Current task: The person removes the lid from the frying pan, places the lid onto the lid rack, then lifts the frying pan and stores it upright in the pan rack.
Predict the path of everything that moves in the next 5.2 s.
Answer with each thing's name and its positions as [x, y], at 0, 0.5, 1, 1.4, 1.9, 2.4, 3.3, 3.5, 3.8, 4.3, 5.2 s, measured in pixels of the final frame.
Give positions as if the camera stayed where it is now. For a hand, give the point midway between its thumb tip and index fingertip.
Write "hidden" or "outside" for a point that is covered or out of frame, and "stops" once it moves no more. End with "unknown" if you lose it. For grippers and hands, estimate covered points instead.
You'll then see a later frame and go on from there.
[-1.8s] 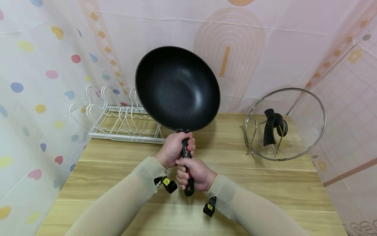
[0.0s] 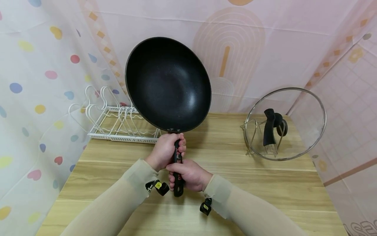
black frying pan: [168, 88] [169, 86] [166, 82] [163, 80] [160, 81] [157, 81] [153, 79] [154, 80] [154, 80] [153, 79] [148, 75]
left hand: [173, 137] [173, 137] [172, 136] [170, 136] [167, 136] [165, 136] [163, 136] [163, 136] [162, 136] [161, 136] [158, 134]
right hand: [160, 169] [159, 170] [158, 170] [158, 169] [160, 170] [157, 169] [155, 168] [154, 168] [154, 168] [153, 168] [150, 167]

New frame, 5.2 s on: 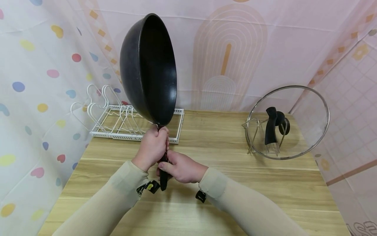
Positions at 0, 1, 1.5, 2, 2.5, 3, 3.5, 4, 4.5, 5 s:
black frying pan: [149, 73] [144, 71] [140, 70] [136, 69] [133, 68] [131, 67] [129, 67] [126, 66] [128, 67] [132, 73]
left hand: [159, 133] [155, 131] [152, 131] [149, 130] [146, 131] [145, 130] [143, 130] [142, 131] [141, 131] [143, 136]
right hand: [150, 165] [147, 165] [144, 165] [141, 165] [139, 165] [137, 165] [135, 165] [133, 166] stops

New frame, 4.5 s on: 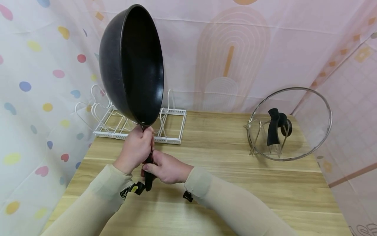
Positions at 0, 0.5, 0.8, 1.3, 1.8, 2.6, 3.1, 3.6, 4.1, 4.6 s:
black frying pan: [133, 68] [136, 74] [138, 76] [140, 79] [141, 83] [143, 87] [143, 91] [144, 93] [145, 96] [146, 99]
left hand: [144, 131] [146, 136] [146, 137] [146, 138] [147, 140] [149, 142] [149, 144] [150, 145] stops
right hand: [135, 167] [136, 168] [136, 170] [136, 171] [138, 171] [140, 171] [141, 171] stops

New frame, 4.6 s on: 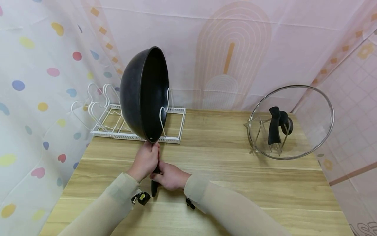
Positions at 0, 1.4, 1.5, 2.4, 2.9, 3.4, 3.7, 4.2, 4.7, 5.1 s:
black frying pan: [145, 98] [146, 104] [147, 105] [147, 108] stops
right hand: [143, 173] [145, 177] stops

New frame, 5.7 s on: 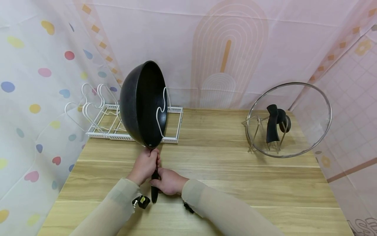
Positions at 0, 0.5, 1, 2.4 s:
right hand: [145, 180] [145, 181] [145, 181] [157, 167]

